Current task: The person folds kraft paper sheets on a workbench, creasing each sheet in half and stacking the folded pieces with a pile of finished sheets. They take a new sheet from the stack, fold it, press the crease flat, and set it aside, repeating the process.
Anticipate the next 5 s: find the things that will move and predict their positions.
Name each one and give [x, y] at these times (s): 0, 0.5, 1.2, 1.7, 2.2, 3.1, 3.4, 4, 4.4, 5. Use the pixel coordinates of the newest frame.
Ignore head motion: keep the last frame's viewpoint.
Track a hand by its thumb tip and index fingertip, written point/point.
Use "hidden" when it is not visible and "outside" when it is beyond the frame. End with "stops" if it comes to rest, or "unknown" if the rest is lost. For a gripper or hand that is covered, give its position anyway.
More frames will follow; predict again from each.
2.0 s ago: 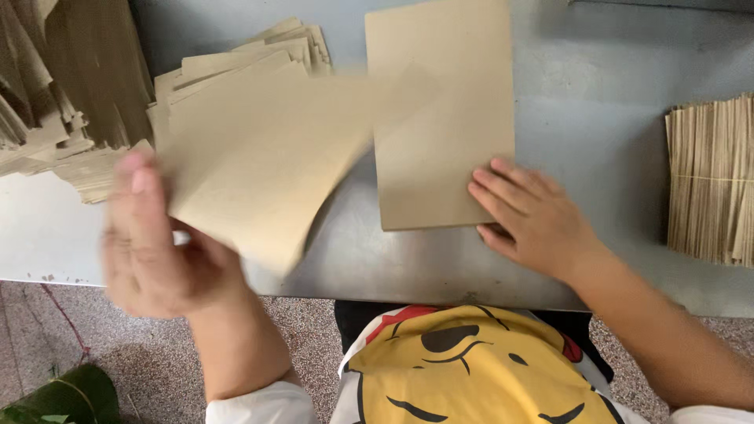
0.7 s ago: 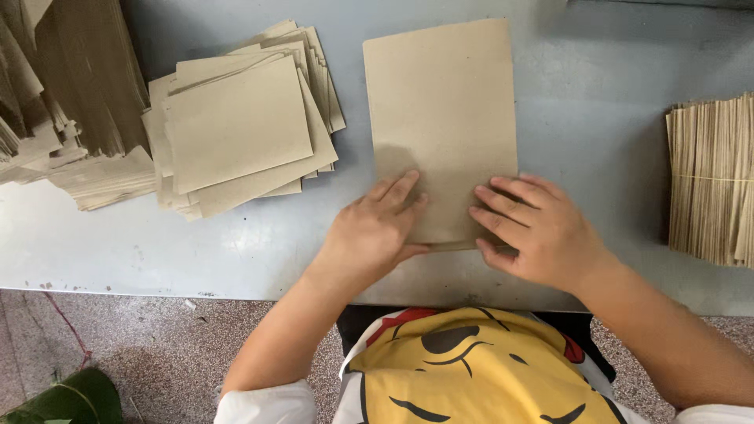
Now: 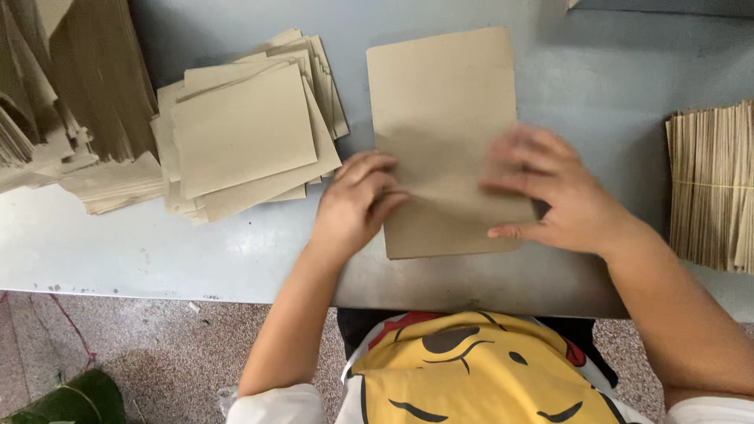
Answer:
kraft paper sheet: [445, 147] [451, 123] [441, 123] [440, 125] [443, 112] [240, 132] stops
kraft paper sheet: [461, 232] [461, 232] [461, 232] [461, 232] [451, 200] [442, 144] [441, 143] [440, 142] [440, 141] [446, 148]
left hand: [405, 196]/[391, 182] [404, 167]/[396, 147] [399, 172]/[395, 163] [390, 191]/[364, 166] [396, 178]/[414, 146] [421, 267]/[422, 246] [419, 258]/[417, 233] [407, 261]/[417, 238] [379, 225]/[403, 208] [368, 215]/[403, 188]
right hand: [510, 211]/[495, 186] [508, 150]/[524, 144] [501, 136]/[528, 138] [509, 216]/[521, 164] [495, 252]/[485, 231] [475, 257]/[471, 216] [482, 257]/[473, 216] [481, 254]/[474, 225] [508, 255]/[486, 204] [515, 212]/[486, 186]

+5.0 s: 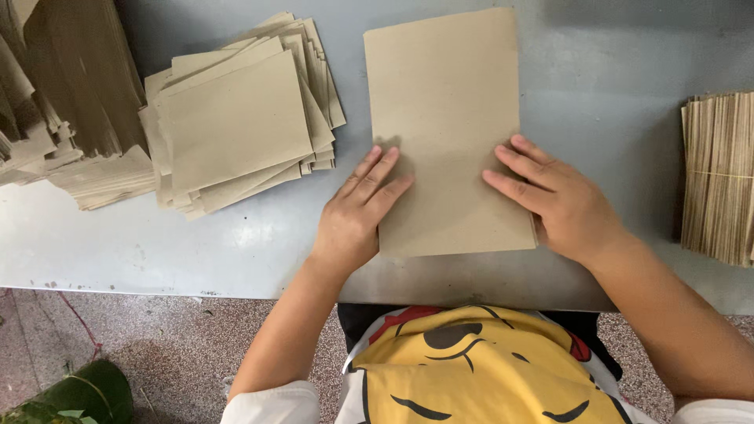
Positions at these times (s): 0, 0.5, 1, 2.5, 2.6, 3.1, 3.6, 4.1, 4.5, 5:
kraft paper sheet: [448, 135] [445, 132] [457, 165] [452, 147] [450, 144] [225, 112] stops
kraft paper sheet: hidden hidden [441, 70] [441, 70] [441, 70] [441, 70] [445, 131] [445, 129] [449, 157] [441, 132]
left hand: [368, 205]/[403, 177] [368, 206]/[405, 166] [397, 204]/[382, 165] [424, 210]/[443, 186] [424, 209]/[430, 197] [230, 178]/[233, 165] [425, 261]/[423, 236] [408, 252]/[415, 224] [399, 206]/[398, 195] [397, 154]/[390, 144]
right hand: [518, 201]/[489, 175] [522, 192]/[487, 166] [507, 194]/[524, 150] [496, 252]/[496, 230] [498, 251]/[497, 229] [507, 251]/[493, 223] [504, 250]/[491, 224] [506, 249]/[489, 227] [523, 208]/[520, 190] [501, 144]/[523, 98]

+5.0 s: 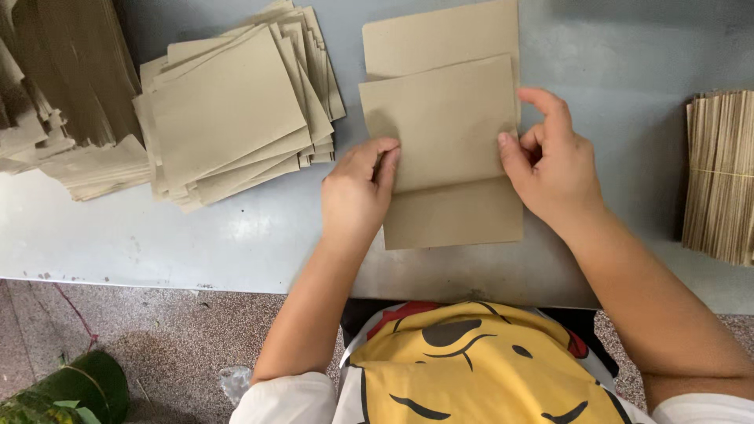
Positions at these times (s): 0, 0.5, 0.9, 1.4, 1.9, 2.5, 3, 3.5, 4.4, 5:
kraft paper sheet: [442, 126] [444, 130] [440, 113] [230, 113] [225, 108] stops
kraft paper sheet: [452, 216] [452, 216] [452, 216] [452, 216] [444, 126] [444, 124] [445, 124] [449, 76] [445, 75] [441, 54]
left hand: [397, 149]/[390, 138] [401, 187]/[365, 153] [416, 182]/[429, 154] [234, 177]/[241, 146] [421, 258]/[420, 232] [421, 245]/[415, 224] [391, 223]/[396, 183] [395, 99]/[373, 67] [386, 139]/[365, 102] [367, 122]/[379, 92]
right hand: [502, 140]/[526, 94] [467, 240]/[476, 177] [489, 246]/[486, 223] [495, 248]/[486, 224] [496, 249]/[487, 222] [500, 244]/[484, 222] [495, 226]/[483, 206] [506, 104]/[540, 40] [496, 189]/[513, 123] [486, 245]/[484, 207]

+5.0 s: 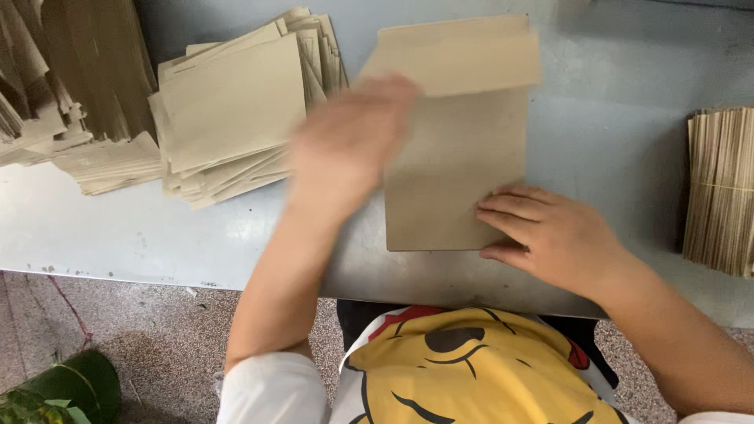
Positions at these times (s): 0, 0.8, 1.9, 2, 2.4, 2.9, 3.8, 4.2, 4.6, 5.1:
kraft paper sheet: [450, 65] [233, 105] [233, 105] [233, 105] [233, 105] [233, 105] [233, 105] hidden hidden hidden
kraft paper sheet: [455, 159] [454, 132] [452, 133] [451, 132] [451, 140] [443, 131] [444, 127] [274, 124] [231, 101] [231, 101]
kraft paper sheet: hidden hidden hidden hidden [456, 224] [456, 224] [456, 224] [456, 224] [456, 224] [451, 131]
left hand: [375, 128]/[388, 99] [428, 261]/[428, 235] [417, 246]/[430, 224] [395, 231]/[418, 201] [405, 187]/[402, 175] [397, 170]/[398, 136] [425, 202]/[438, 177] [219, 161]/[185, 152] [258, 184]/[246, 156] [407, 221]/[408, 196]
right hand: [488, 254]/[487, 216] [479, 253]/[484, 214] [495, 256]/[473, 208] [500, 256]/[473, 209] [513, 197]/[523, 159] [489, 150]/[521, 96] [495, 266]/[496, 224] [496, 254]/[487, 221] [505, 254]/[489, 220] [509, 222]/[508, 213]

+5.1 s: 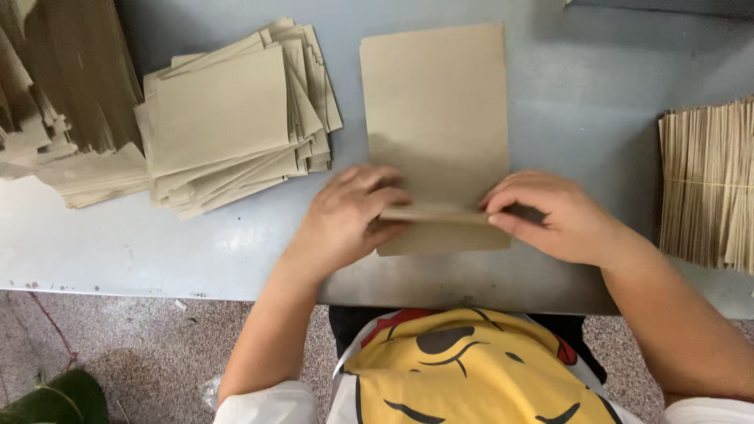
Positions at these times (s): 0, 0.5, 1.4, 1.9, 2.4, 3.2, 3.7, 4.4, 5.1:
kraft paper sheet: [436, 135] [441, 129] [436, 123] [432, 119] [146, 70] [211, 111] stops
kraft paper sheet: [444, 240] [444, 240] [444, 240] [442, 226] [435, 138] [440, 133] [441, 134] [442, 134] [438, 139]
left hand: [397, 226]/[396, 201] [397, 174]/[357, 115] [402, 180]/[373, 138] [415, 188]/[432, 156] [129, 150]/[137, 104] [408, 261]/[405, 240] [405, 252]/[402, 235] [396, 250]/[401, 238] [373, 204]/[396, 184]
right hand: [496, 223]/[495, 214] [492, 158]/[516, 106] [445, 235]/[447, 169] [476, 280]/[465, 236] [478, 243]/[459, 221] [475, 255]/[464, 226] [471, 254]/[461, 227] [478, 254]/[466, 224] [516, 219]/[485, 174]

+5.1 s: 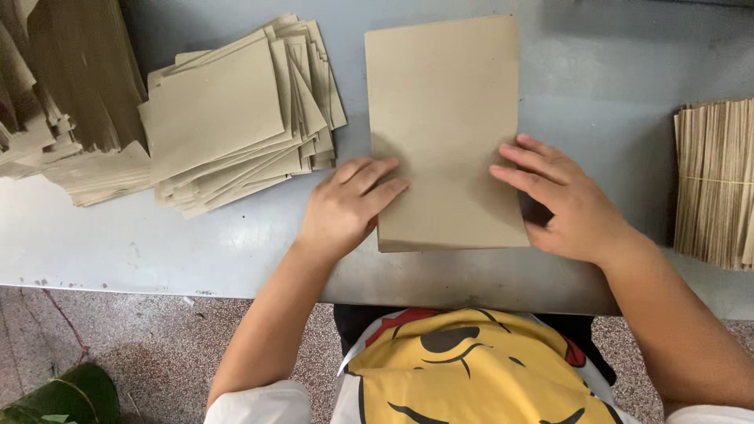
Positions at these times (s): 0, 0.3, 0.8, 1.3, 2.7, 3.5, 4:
kraft paper sheet: [444, 135] [443, 138] [438, 133] [437, 128] [214, 106] [201, 112] [201, 112]
kraft paper sheet: hidden hidden [444, 219] [444, 219] [444, 219] [437, 139] [439, 135]
left hand: [378, 201]/[402, 181] [379, 200]/[409, 172] [388, 171]/[360, 115] [407, 179]/[388, 136] [209, 176]/[214, 151] [412, 254]/[412, 247] [387, 237]/[400, 200]
right hand: [523, 217]/[492, 171] [517, 201]/[488, 181] [499, 137]/[526, 89] [488, 126]/[499, 115] [474, 253]/[472, 225] [478, 251]/[472, 232] [487, 232]/[484, 222]

